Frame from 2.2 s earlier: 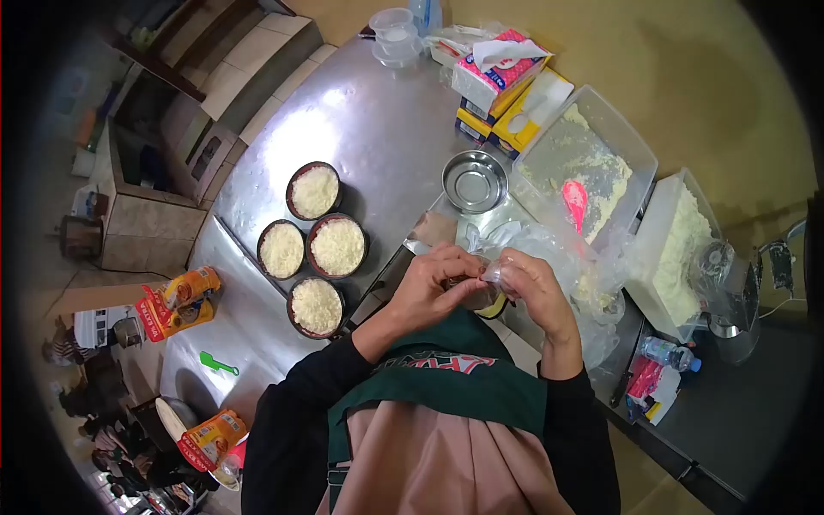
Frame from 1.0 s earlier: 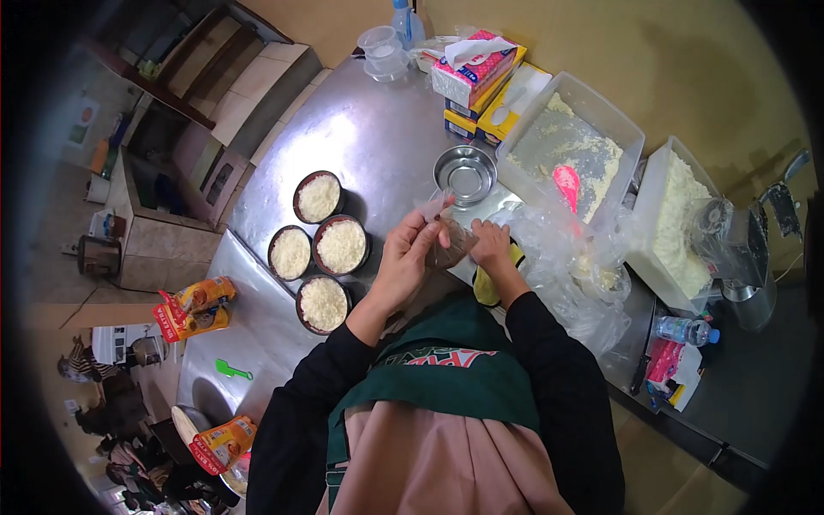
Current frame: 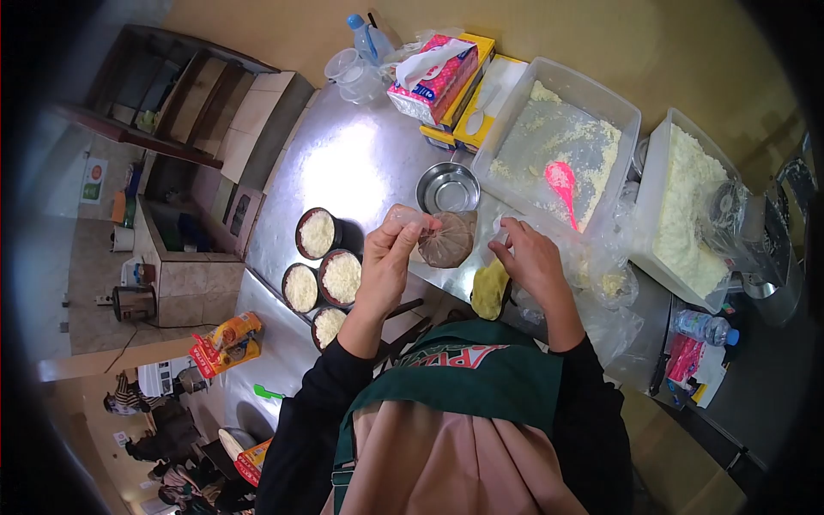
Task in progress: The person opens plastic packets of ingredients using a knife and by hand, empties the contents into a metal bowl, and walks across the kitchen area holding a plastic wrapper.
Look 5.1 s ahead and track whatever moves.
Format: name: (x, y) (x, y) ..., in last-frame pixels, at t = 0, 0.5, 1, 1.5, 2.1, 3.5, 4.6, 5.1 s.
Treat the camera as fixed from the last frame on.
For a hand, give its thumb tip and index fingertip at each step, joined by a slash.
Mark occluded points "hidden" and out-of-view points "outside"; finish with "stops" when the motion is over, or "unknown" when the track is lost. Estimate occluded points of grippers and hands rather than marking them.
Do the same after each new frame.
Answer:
small clear plastic bag of brown filling: (445, 239) (448, 250) (432, 249) (445, 239) (409, 229) (462, 253) (456, 255) (454, 249)
white tissue: (500, 229) (450, 203) (454, 216) (473, 221) (471, 231) (562, 312) (475, 294) (475, 294)
left hand: (418, 227)/(435, 228) (438, 230)/(451, 235) (419, 245)/(427, 258) (421, 230)/(437, 228) (378, 215)/(394, 214) (418, 224)/(431, 226) (449, 227)/(459, 220) unknown
right hand: (496, 246)/(506, 227) (450, 249)/(449, 232) (454, 266)/(455, 257) (489, 243)/(486, 228) (475, 247)/(474, 231) (586, 302)/(592, 286) (662, 360)/(666, 363) unknown

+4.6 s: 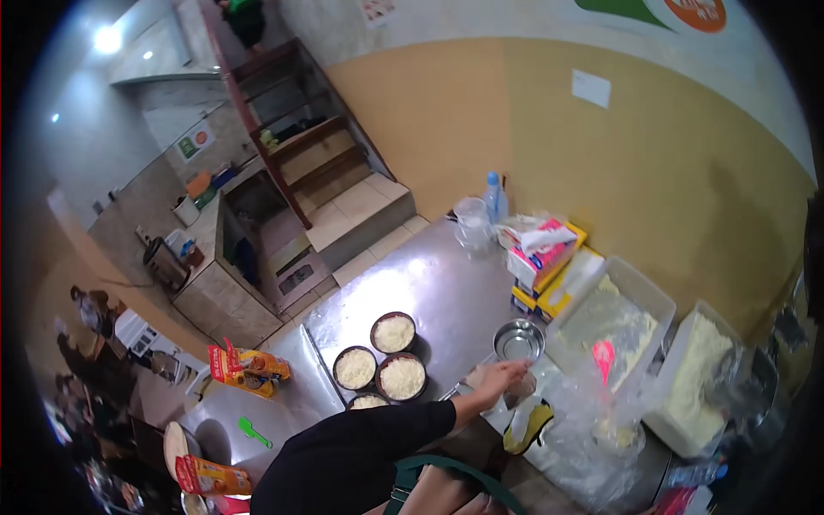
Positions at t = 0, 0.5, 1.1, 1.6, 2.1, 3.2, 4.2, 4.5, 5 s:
long knife with black handle: hidden hidden (601, 431) (521, 384) (525, 351) (520, 346) (530, 348) (532, 348) (559, 357)

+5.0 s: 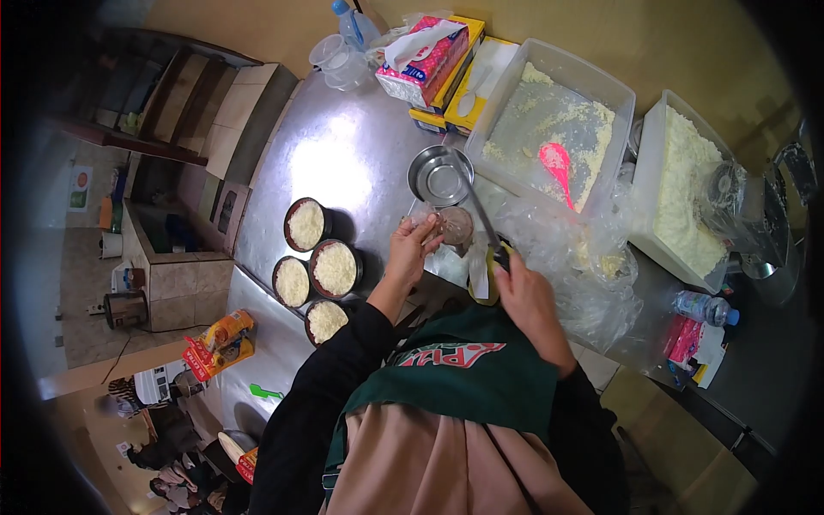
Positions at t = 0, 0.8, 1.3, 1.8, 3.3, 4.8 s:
small clear plastic bag of brown filling: (452, 227) (456, 228) (456, 228) (459, 228) (467, 230) (470, 233)
long knife with black handle: (478, 207) (454, 220) (442, 213) (441, 207) (442, 205) (450, 212)
left hand: (430, 218)/(433, 216) (431, 223)/(435, 218) (429, 222)/(434, 219) (432, 225)/(436, 222) (438, 231)/(442, 226) (442, 231)/(446, 229)
right hand: (498, 268)/(510, 268) (480, 277)/(492, 278) (469, 271)/(481, 271) (464, 264)/(473, 269) (467, 253)/(477, 260) (470, 264)/(480, 267)

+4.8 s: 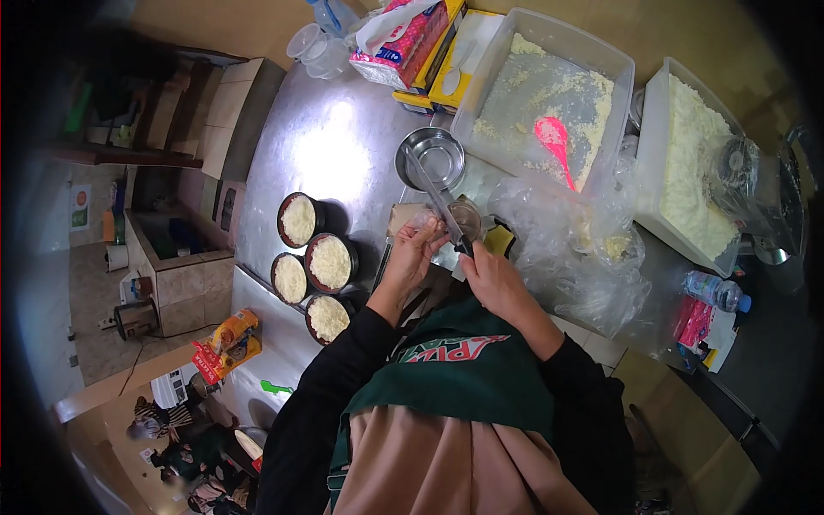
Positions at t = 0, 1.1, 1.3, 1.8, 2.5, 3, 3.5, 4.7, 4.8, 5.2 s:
small clear plastic bag of brown filling: (461, 220) (460, 222) (458, 223) (463, 222) (458, 223) (446, 223) (442, 215) (454, 209) stops
long knife with black handle: (438, 200) (428, 186) (434, 202) (434, 193) (509, 231) (510, 206) (478, 182) (455, 159) stops
small steel bowl: (430, 160) (430, 160) (430, 160) (430, 160) (430, 160) (430, 160) (388, 166) (371, 159) stops
left hand: (431, 220)/(436, 217) (427, 220)/(432, 219) (428, 222)/(433, 219) (429, 221)/(433, 217) (428, 218)/(432, 212) (425, 216)/(430, 212) (411, 198)/(417, 195) (454, 206)/(452, 191) (458, 204)/(456, 191) (452, 204)/(448, 201)
right hand: (461, 254)/(473, 256) (452, 256)/(467, 254) (455, 263)/(470, 261) (456, 257)/(470, 256) (520, 266)/(534, 265) (532, 259)/(545, 252) (516, 232)/(523, 206) (456, 189)/(445, 191) (458, 186)/(446, 189) (461, 183)/(448, 192)

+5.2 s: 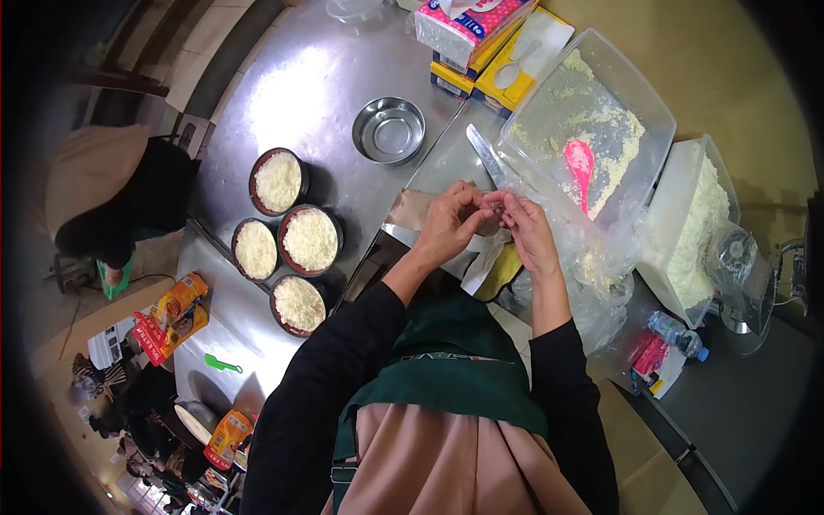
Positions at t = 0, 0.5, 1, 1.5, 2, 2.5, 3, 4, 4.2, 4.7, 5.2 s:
small clear plastic bag of brown filling: (488, 218) (483, 216) (481, 207) (480, 215) (507, 225) (507, 296) (424, 326) (320, 296) (300, 307) (339, 316) (385, 296)
left hand: (488, 214)/(484, 209) (481, 215)/(478, 210) (468, 227)/(466, 218) (479, 206)/(478, 199) (491, 203)/(494, 205) (501, 259)/(503, 255) (413, 305)/(417, 288) (295, 276)/(300, 272) (271, 280)/(278, 276) (307, 279)/(311, 269) (368, 252)/(377, 247)
right hand: (508, 196)/(487, 199) (504, 194)/(484, 201) (497, 198)/(485, 206) (486, 203)/(481, 195) (510, 247)/(530, 233) (531, 282)/(546, 287) (451, 304)/(473, 287) (319, 274)/(323, 265) (325, 278)/(322, 265) (363, 290)/(354, 283) (419, 272)/(423, 270)

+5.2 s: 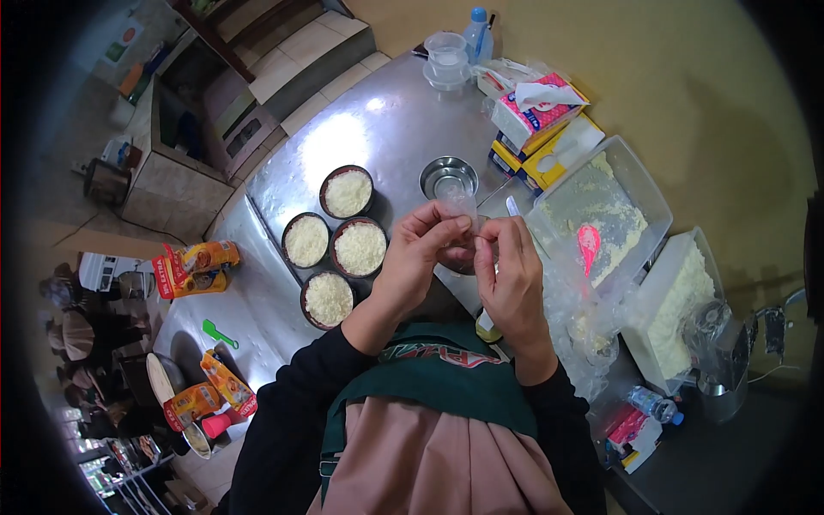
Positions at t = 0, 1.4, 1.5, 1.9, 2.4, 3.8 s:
small clear plastic bag of brown filling: (461, 251) (505, 258) stops
long knife with black handle: (512, 209) (535, 248) (530, 247) (504, 237) (497, 236) (499, 243)
left hand: (461, 220)/(466, 220) (486, 250)/(490, 252) (486, 254)/(492, 255) (487, 260)/(494, 258) stops
right hand: (485, 242)/(490, 237) (536, 298)/(550, 280) (532, 301)/(546, 284) (503, 294)/(512, 294) stops

